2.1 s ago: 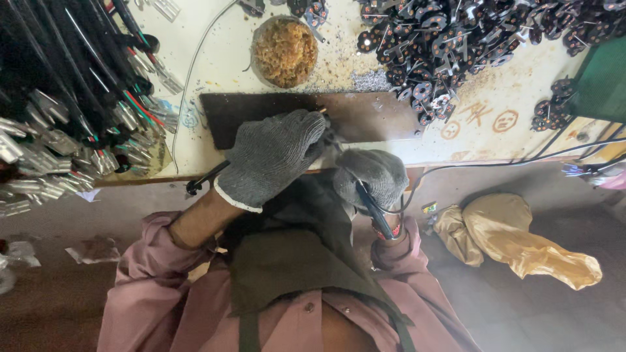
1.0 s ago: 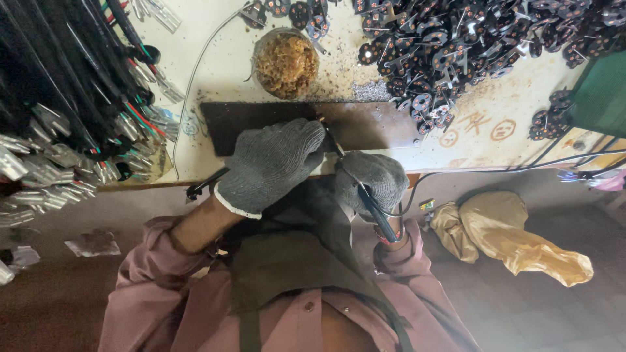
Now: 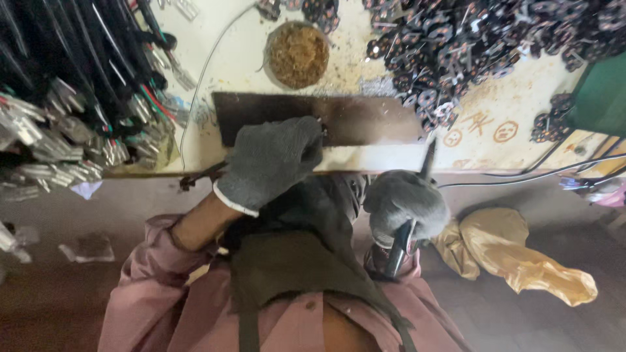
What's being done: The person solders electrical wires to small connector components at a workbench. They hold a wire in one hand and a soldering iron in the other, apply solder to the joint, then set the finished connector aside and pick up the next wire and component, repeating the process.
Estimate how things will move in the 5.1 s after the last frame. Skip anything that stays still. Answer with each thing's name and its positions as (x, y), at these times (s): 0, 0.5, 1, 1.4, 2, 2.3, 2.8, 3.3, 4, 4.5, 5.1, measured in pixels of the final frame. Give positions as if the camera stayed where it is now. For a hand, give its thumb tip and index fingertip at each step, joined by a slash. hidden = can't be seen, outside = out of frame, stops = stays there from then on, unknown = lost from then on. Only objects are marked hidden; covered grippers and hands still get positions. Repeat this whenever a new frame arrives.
soldering iron with blue handle: (411, 213) (371, 175) (384, 173) (366, 182) (377, 174) (378, 171) (386, 178) (373, 174) (355, 175) (358, 170) (364, 199)
black cable with red and green wires: (205, 174) (210, 172) (204, 184) (298, 145) (311, 147) (314, 145) (287, 126) (276, 117) (207, 184) (210, 183) (205, 184)
small round black connector: (322, 127) (325, 131) (317, 130) (317, 118) (318, 115) (318, 114) (280, 95) (259, 79) (324, 133) stops
left hand: (319, 144)/(313, 138) (323, 152)/(314, 138) (314, 139)/(306, 131) (307, 154)/(300, 131) (313, 153)/(312, 145) (316, 150)/(314, 140) (295, 132)/(287, 125) (294, 119)/(286, 107) (314, 142)/(312, 133) (316, 135)/(312, 130) (315, 137)/(308, 132)
right hand: (380, 182)/(374, 182) (354, 147)/(352, 137) (350, 143)/(363, 133) (331, 156)/(332, 148) (343, 149)/(361, 132) (339, 150)/(366, 128) (346, 150)/(376, 138) (344, 144)/(362, 136) (335, 144)/(343, 136) (329, 149)/(336, 125) (347, 172)/(352, 162)

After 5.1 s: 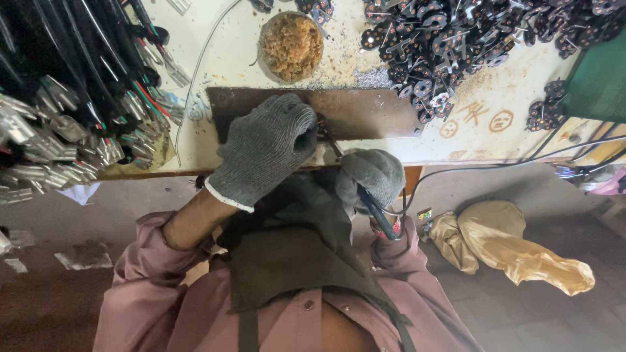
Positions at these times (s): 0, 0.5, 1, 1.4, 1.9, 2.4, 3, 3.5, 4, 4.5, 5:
soldering iron with blue handle: (363, 193) (360, 189) (362, 184) (363, 185) (356, 188) (355, 188) (418, 232) (381, 171) (371, 155) (436, 191) (377, 176)
black cable with red and green wires: (202, 181) (211, 179) (204, 180) (203, 180) (203, 181) (203, 180) (186, 184) (182, 185) (183, 184) (181, 184) (205, 179)
small round black connector: (321, 124) (320, 121) (320, 121) (320, 121) (320, 120) (320, 121) (294, 121) (293, 117) (295, 118) (294, 117) (328, 128)
left hand: (312, 131)/(305, 126) (316, 145)/(310, 130) (314, 133)/(309, 123) (317, 135)/(309, 124) (315, 148)/(309, 128) (315, 145)/(307, 128) (294, 132)/(286, 130) (284, 125)/(280, 127) (285, 125)/(278, 123) (286, 126)/(281, 125) (318, 143)/(312, 128)
right hand: (345, 165)/(349, 156) (338, 167)/(345, 161) (341, 173)/(349, 158) (342, 177)/(348, 159) (334, 170)/(341, 160) (338, 173)/(341, 163) (405, 199)/(404, 181) (356, 101)/(369, 92) (348, 117)/(364, 105) (417, 150)/(425, 135) (356, 151)/(357, 151)

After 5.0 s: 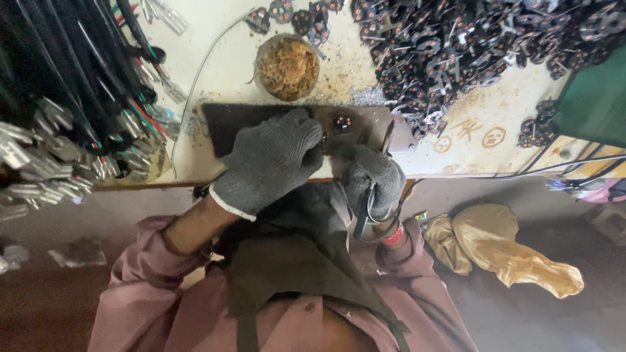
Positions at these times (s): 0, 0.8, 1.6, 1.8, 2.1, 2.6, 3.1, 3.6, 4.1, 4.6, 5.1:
soldering iron with blue handle: (372, 188) (398, 174) (389, 171) (390, 167) (389, 168) (405, 206) (397, 208) (375, 185) (381, 202) (376, 204) (371, 185)
black cable with red and green wires: hidden hidden hidden hidden hidden (320, 166) (300, 147) (316, 164) (317, 168) stops
left hand: (313, 155)/(308, 141) (394, 160)/(397, 125) (107, 41)/outside (127, 39)/outside (87, 63)/(47, 19) (315, 192)/(325, 174) (288, 159)/(291, 148) (301, 180)/(299, 163) (305, 173)/(304, 152) (305, 175)/(308, 165) (304, 178)/(304, 164)
right hand: (351, 163)/(352, 163) (393, 147)/(395, 142) (377, 140)/(381, 132) (378, 137)/(379, 132) (380, 139)/(378, 128) (364, 163)/(370, 148) (378, 169)/(364, 162) (327, 163)/(361, 147) (330, 174)/(359, 167) (335, 174)/(352, 162) (327, 168)/(356, 151)

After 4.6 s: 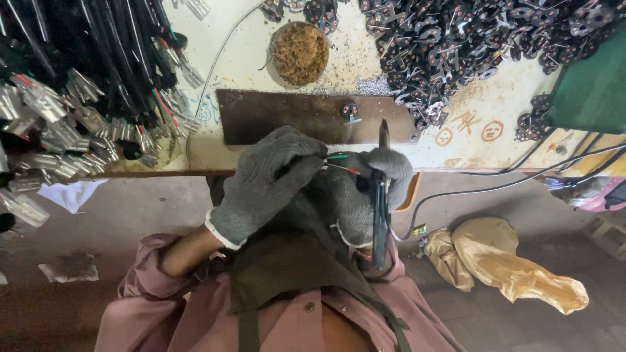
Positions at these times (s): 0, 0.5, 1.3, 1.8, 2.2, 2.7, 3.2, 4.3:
soldering iron with blue handle: (381, 194) (376, 177) (367, 185) (377, 179) (367, 160) (362, 161) (362, 191) (356, 192)
black cable with red and green wires: (327, 160) (327, 159) (320, 162) (327, 159) (176, 151) (185, 188) (200, 169) (202, 168)
small round black connector: (349, 110) (349, 110) (349, 110) (349, 110) (345, 114) (324, 124) (319, 120) (319, 120)
left hand: (314, 161)/(317, 151) (312, 165)/(313, 151) (308, 168)/(306, 161) (321, 164)/(317, 160) (283, 74)/(272, 70) (293, 128)/(283, 122) (309, 138)/(303, 127) (311, 142)/(311, 126)
right hand: (341, 165)/(358, 153) (334, 161)/(361, 144) (325, 182)/(341, 153) (334, 163)/(367, 150) (338, 132)/(366, 123) (327, 136)/(339, 116) (345, 176)/(351, 159) (334, 174)/(339, 167)

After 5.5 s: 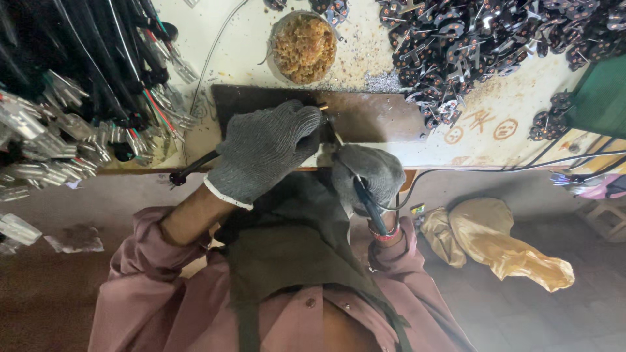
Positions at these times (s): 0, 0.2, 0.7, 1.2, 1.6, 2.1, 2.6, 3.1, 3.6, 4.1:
soldering iron with blue handle: (359, 184) (358, 188) (354, 186) (356, 187) (359, 184) (399, 192) (389, 168) (366, 162) (382, 168) (375, 172)
black cable with red and green wires: (199, 163) (200, 163) (200, 163) (200, 163) (200, 163) (183, 166) (193, 164) (207, 163) (209, 171) (311, 141)
small round black connector: (324, 114) (324, 114) (324, 114) (324, 114) (324, 114) (303, 116) (316, 124) (327, 121) stops
left hand: (315, 135)/(313, 120) (315, 138)/(312, 123) (317, 136)/(314, 119) (314, 133)/(310, 122) (313, 135)/(309, 120) (299, 130)/(295, 121) (307, 138)/(303, 131) (326, 149)/(315, 135) (324, 137)/(316, 124) (307, 150)/(304, 123)
right hand: (338, 166)/(344, 157) (332, 170)/(338, 162) (336, 162)/(340, 157) (338, 165)/(342, 158) (337, 167)/(343, 158) (373, 174)/(387, 153) (369, 155)/(381, 143) (363, 138)/(371, 133) (347, 143)/(358, 125) (355, 151)/(358, 135)

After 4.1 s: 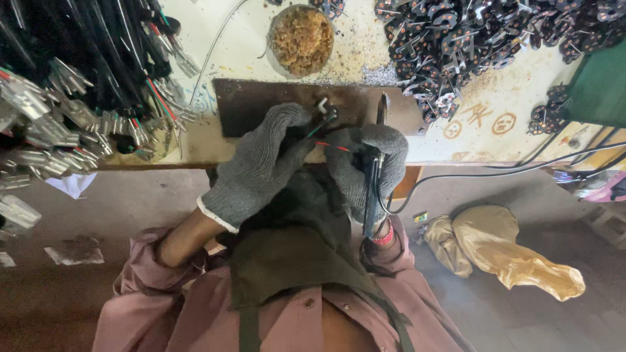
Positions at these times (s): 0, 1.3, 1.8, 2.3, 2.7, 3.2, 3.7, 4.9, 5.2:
soldering iron with blue handle: (376, 171) (382, 162) (384, 161) (387, 177) (403, 164) (365, 176) (385, 166) (356, 157) (358, 155)
black cable with red and green wires: (311, 139) (317, 142) (330, 138) (320, 147) (312, 137) (320, 132) (271, 59) (200, 165) (196, 156)
small round black connector: (329, 111) (320, 106) (328, 112) (318, 127) (312, 114) (315, 108) (255, 25) (321, 112) (319, 113)
left hand: (307, 145)/(303, 118) (313, 148)/(307, 138) (321, 143)/(321, 134) (310, 148)/(307, 140) (309, 145)/(304, 135) (307, 131)/(306, 126) (279, 70)/(265, 65) (312, 130)/(308, 122) (310, 125)/(303, 114)
right hand: (355, 150)/(358, 135) (335, 142)/(368, 118) (337, 145)/(369, 128) (346, 157)/(370, 142) (357, 134)/(397, 123) (339, 144)/(359, 150) (354, 133)/(375, 131) (318, 134)/(338, 114) (321, 131)/(332, 106)

